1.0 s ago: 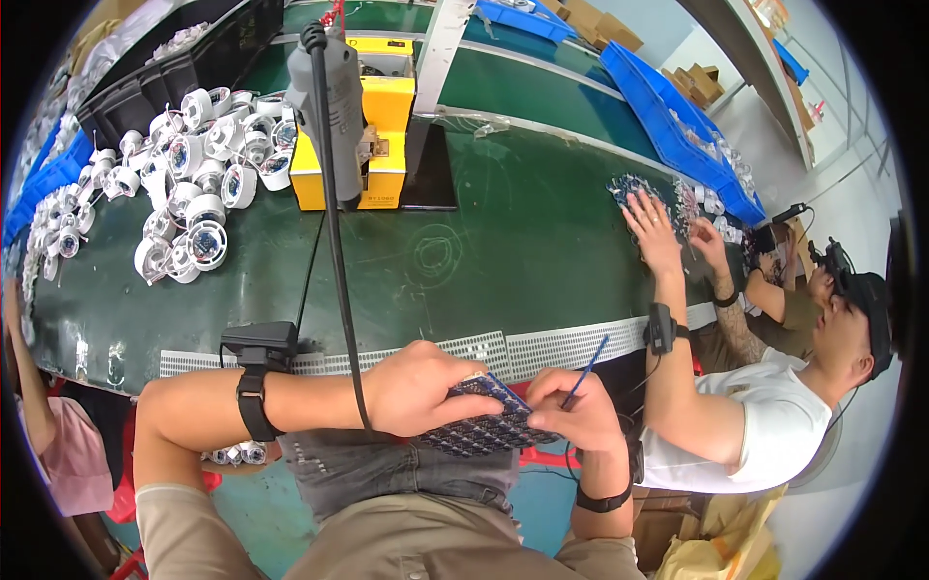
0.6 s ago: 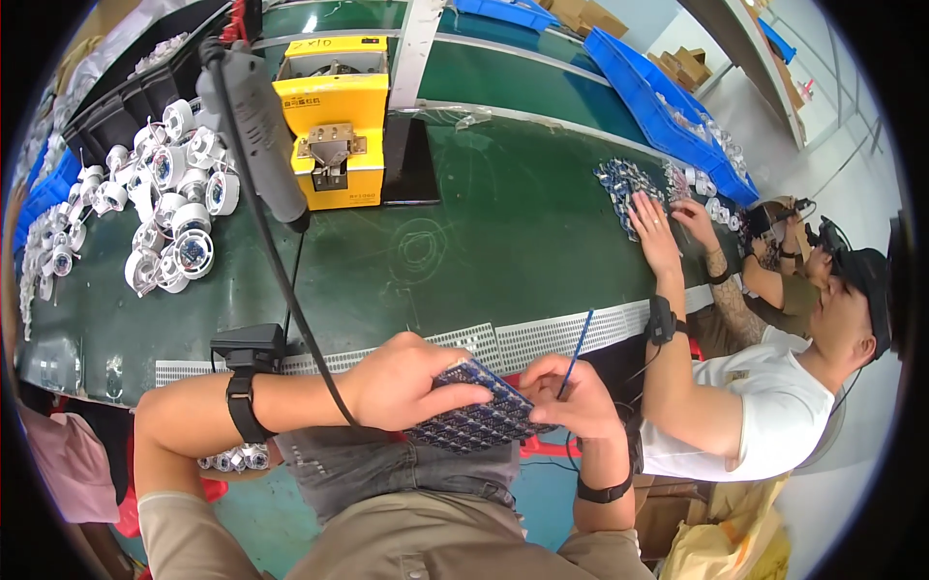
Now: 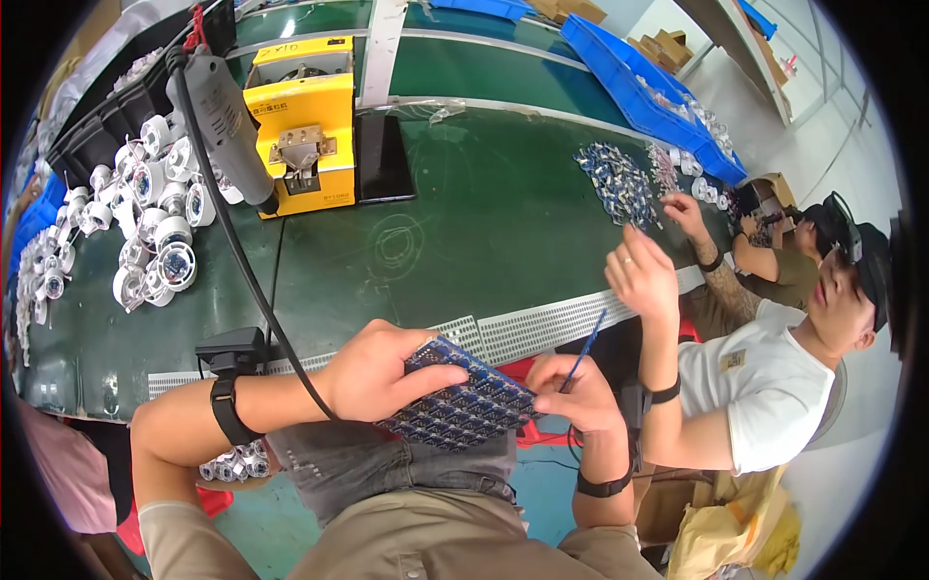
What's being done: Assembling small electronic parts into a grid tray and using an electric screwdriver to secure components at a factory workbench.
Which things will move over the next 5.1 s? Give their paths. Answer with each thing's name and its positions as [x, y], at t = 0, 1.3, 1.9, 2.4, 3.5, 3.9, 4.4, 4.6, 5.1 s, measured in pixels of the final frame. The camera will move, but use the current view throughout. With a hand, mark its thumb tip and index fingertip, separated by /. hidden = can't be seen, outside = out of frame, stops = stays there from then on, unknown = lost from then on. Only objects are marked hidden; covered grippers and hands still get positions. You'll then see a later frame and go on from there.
blue circuit board panel: [457, 397] [489, 444] [461, 325] [383, 291] [371, 289] [381, 288] [383, 292] [380, 299] [334, 295]
left hand: [459, 383]/[457, 373] [454, 394]/[461, 379] [384, 214]/[466, 257] [426, 281]/[441, 248] [389, 232]/[416, 241] [398, 224]/[433, 241] [430, 272]/[439, 250] [436, 289]/[444, 273] [418, 296]/[413, 286]
right hand: [531, 407]/[535, 391] [649, 554]/[656, 551] [522, 307]/[514, 285] [512, 260]/[522, 254] [408, 258]/[407, 253] [426, 246]/[417, 239] [457, 233]/[430, 233] [490, 201]/[477, 193] [408, 221]/[420, 223]

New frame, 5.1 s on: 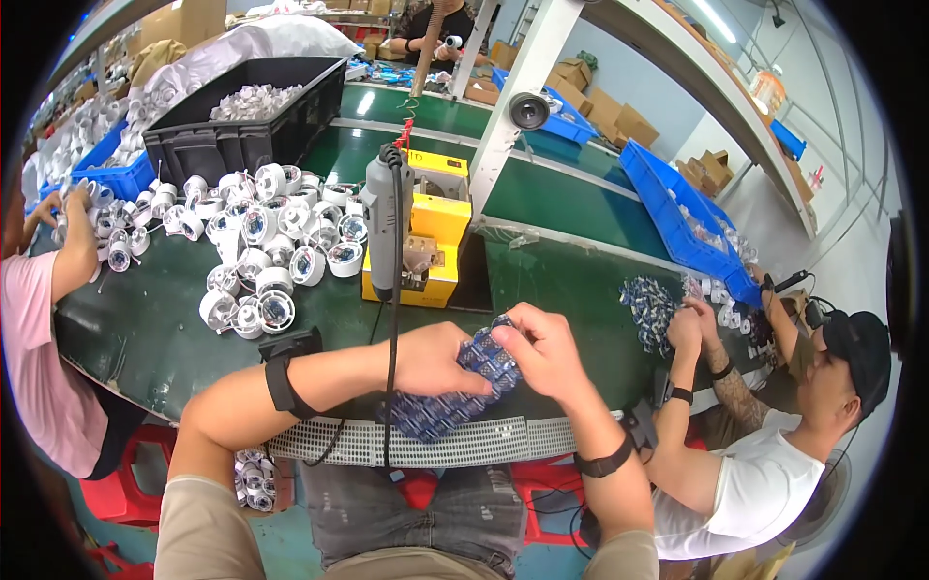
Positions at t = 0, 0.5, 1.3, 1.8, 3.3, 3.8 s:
blue circuit board panel: [453, 383] [432, 386] [436, 413] [459, 391] stops
bunch of small blue circuit boards: hidden hidden [483, 343] [487, 333] [562, 291] [612, 313]
left hand: [491, 393]/[484, 384] [469, 390]/[450, 374] [477, 392]/[464, 389] [493, 339]/[475, 332] [569, 288]/[541, 303] [482, 345]/[463, 313]
right hand: [494, 334]/[500, 337] [480, 320]/[488, 337] [491, 309]/[505, 332] [513, 292]/[497, 319] [590, 295]/[565, 294] [625, 294]/[631, 296]

